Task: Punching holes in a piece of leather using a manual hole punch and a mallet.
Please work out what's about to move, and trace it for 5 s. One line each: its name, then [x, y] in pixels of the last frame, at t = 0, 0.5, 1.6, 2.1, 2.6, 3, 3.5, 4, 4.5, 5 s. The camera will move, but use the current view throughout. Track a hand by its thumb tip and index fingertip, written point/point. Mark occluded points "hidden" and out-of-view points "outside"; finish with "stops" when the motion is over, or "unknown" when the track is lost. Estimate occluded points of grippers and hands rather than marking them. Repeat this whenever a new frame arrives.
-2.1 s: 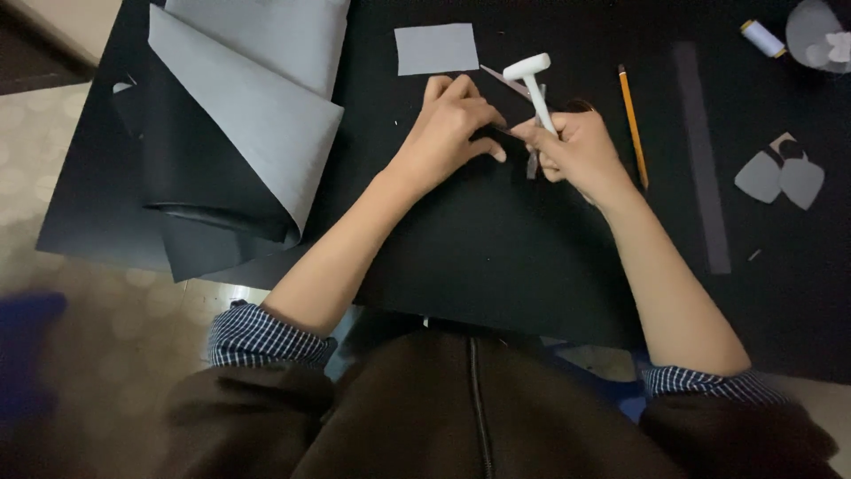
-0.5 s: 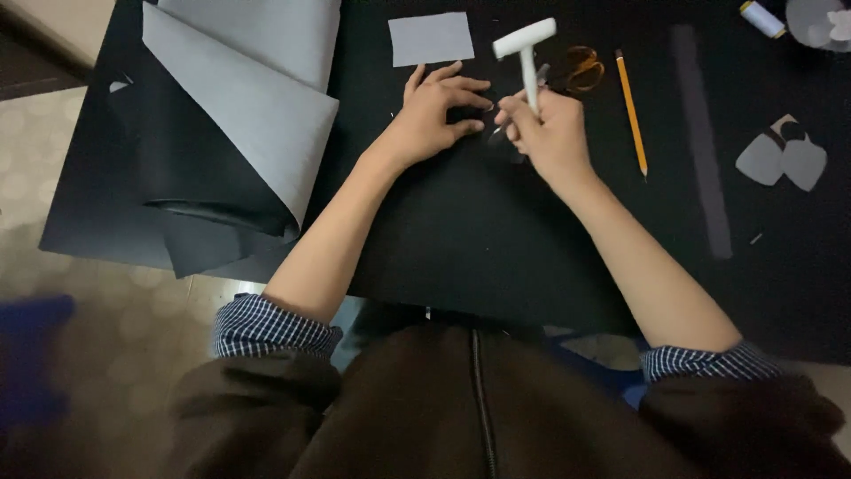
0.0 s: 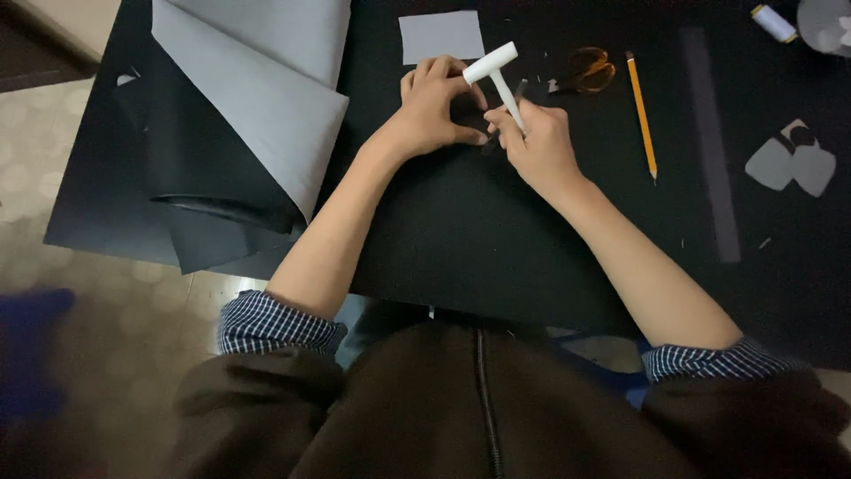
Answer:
white mallet: [503, 85] [500, 92] [489, 112] [582, 76] [628, 32] [511, 76] [513, 87] [598, 18] [571, 48] [688, 8]
small black leather piece: [497, 117] [491, 120] [517, 107] [545, 108] stops
thin metal hole punch: [492, 134] [490, 136] [485, 132] [507, 134] [507, 114] [498, 118] [506, 119] [507, 99] [508, 103] [502, 90]
orange-handled scissors: [574, 76] [574, 76] [574, 76] [574, 76] [574, 76] [574, 76] [574, 76] [574, 76] [591, 71] [623, 56]
left hand: [484, 141]/[483, 109] [485, 141]/[483, 105] [502, 156]/[498, 122] [494, 165]/[500, 138] [499, 152]/[487, 148] [501, 159]/[493, 144] [513, 144]/[507, 141] [512, 129]/[500, 137] [510, 135]/[515, 130] [507, 121]/[499, 126]
right hand: [492, 117]/[489, 123] [490, 120]/[491, 125] [478, 125]/[510, 149] [558, 88]/[543, 90] [613, 79]/[594, 81] [515, 99]/[524, 101] [505, 111]/[520, 109] [602, 71]/[589, 39] [590, 83]/[579, 84] [687, 47]/[671, 47]

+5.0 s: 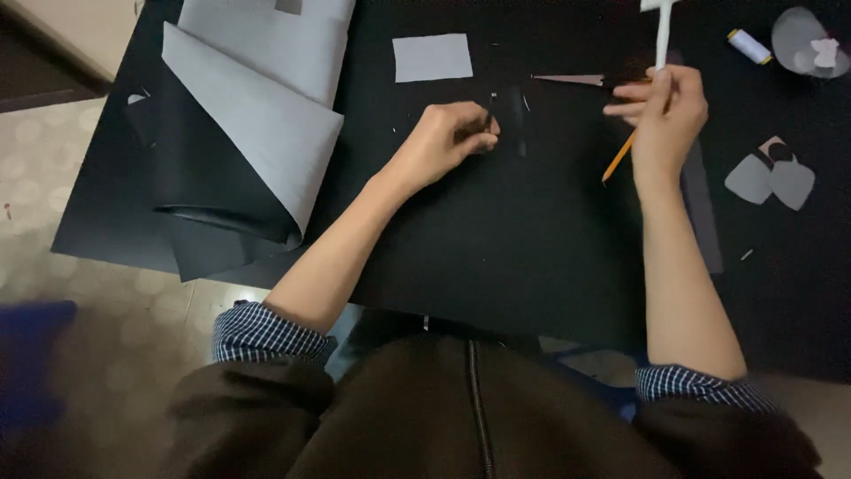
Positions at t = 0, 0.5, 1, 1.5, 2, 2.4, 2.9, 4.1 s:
white mallet: [662, 37] [536, 78] [499, 117] [513, 95] [514, 105] [515, 96] [532, 77] [587, 47]
left hand: [495, 140]/[487, 145] [492, 128]/[487, 124] [486, 121]/[485, 119] [490, 124]/[490, 115] [490, 124]/[485, 115] [488, 126]/[489, 112] [490, 127]/[487, 117] [498, 132]/[497, 123]
right hand: [663, 73]/[648, 72] [569, 114]/[555, 102] [526, 149]/[527, 142] [542, 136]/[540, 135] [543, 147]/[544, 148] [546, 139]/[545, 141] [552, 134]/[546, 141] [579, 115]/[565, 101]

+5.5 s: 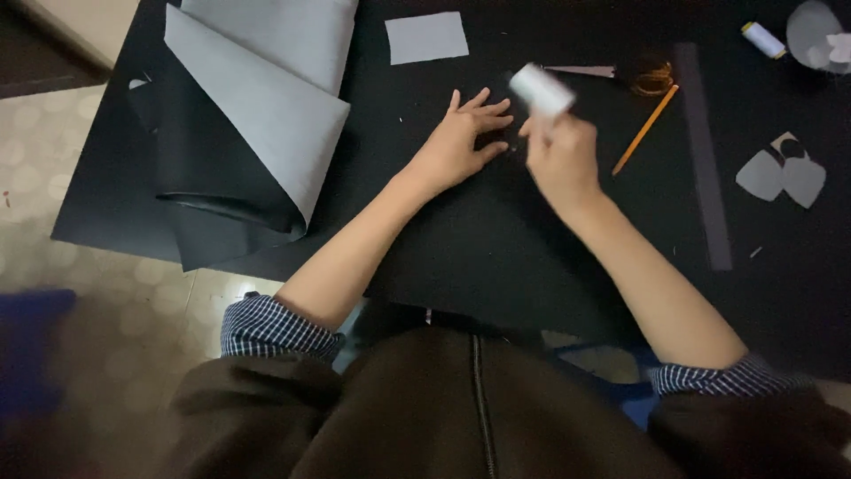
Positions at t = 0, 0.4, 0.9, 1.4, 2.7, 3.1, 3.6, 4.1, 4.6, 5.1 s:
white mallet: [544, 101] [549, 95] [535, 107] [502, 131] [498, 143] [599, 79] [600, 81] [592, 87] [549, 117] [522, 119]
left hand: [504, 148]/[512, 122] [504, 149]/[511, 121] [506, 148]/[512, 122] [500, 147]/[509, 103] [491, 144]/[513, 117] [501, 150]/[512, 111] [504, 150]/[498, 91] [504, 151]/[493, 83] stops
right hand: [529, 115]/[525, 133] [534, 113]/[526, 127] [526, 118]/[522, 133] [515, 125]/[514, 124] [510, 127]/[521, 144] [562, 94]/[539, 128] [563, 92]/[544, 123] [560, 93]/[540, 127] [532, 120]/[527, 131] [528, 128]/[525, 128]

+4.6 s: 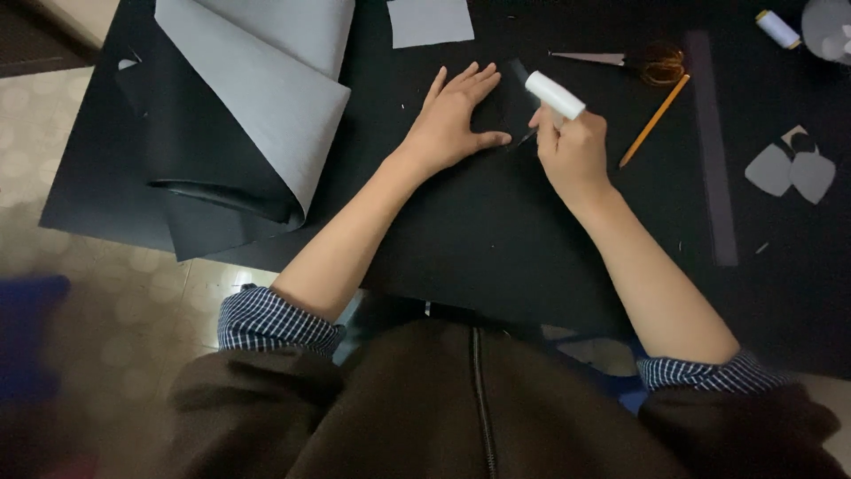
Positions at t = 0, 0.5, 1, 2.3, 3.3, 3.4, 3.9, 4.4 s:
white mallet: [556, 106] [528, 108] [527, 103] [536, 54] [531, 70] [536, 59] [540, 56] [548, 57]
small black leather piece: [515, 101] [515, 101] [536, 95] [505, 76] stops
thin metal hole punch: [527, 137] [524, 135] [520, 127] [500, 68] stops
left hand: [508, 141]/[500, 72] [504, 139]/[502, 68] [523, 138]/[529, 126] [493, 101]/[490, 94] stops
right hand: [539, 109]/[533, 120] [534, 117]/[531, 118] [541, 114]/[537, 126] [560, 111]/[552, 107] [559, 118]/[549, 119] [566, 115]/[554, 116] [572, 110]/[557, 126] [573, 115]/[558, 135]

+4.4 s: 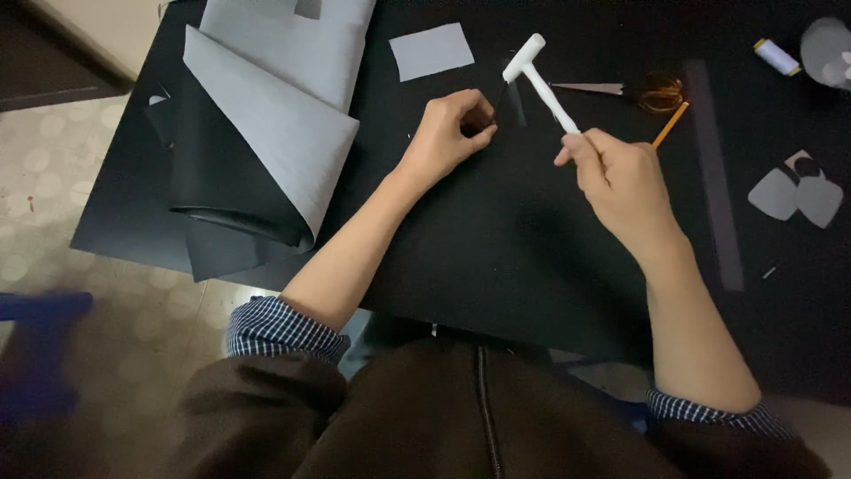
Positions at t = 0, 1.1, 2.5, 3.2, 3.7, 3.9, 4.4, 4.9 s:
white mallet: [544, 90] [546, 97] [553, 90] [543, 100] [571, 72] [574, 72] [570, 73] [551, 85]
right hand: [570, 144]/[557, 163] [564, 140]/[567, 160] [565, 140]/[572, 164] [556, 142]/[572, 165] [593, 128]/[583, 146] [595, 128]/[583, 145] [588, 132]/[581, 145] [585, 133]/[577, 149]

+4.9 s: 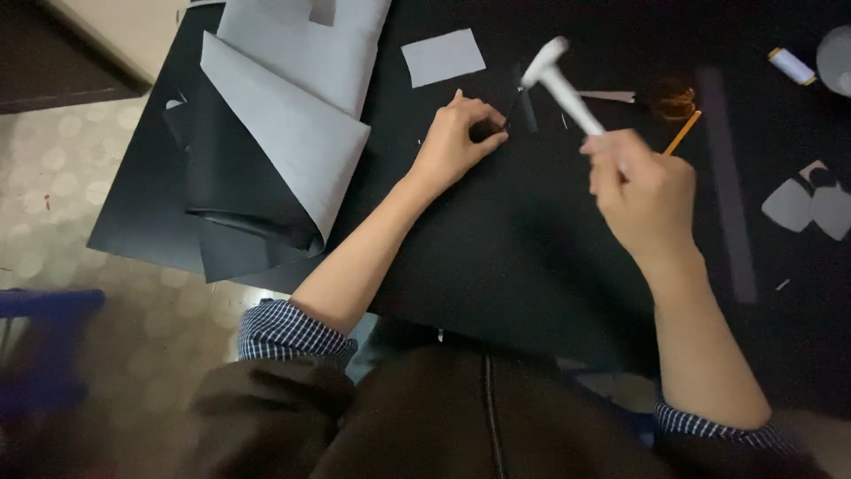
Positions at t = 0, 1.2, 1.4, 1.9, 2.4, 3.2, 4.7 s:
white mallet: [564, 93] [556, 104] [585, 80] [566, 93] [543, 117] stops
right hand: [597, 141]/[588, 157] [574, 149]/[583, 164] [602, 136]/[598, 149] [591, 139]/[587, 152] [569, 151]/[577, 153] [567, 155]/[577, 166] [560, 163]/[570, 169]

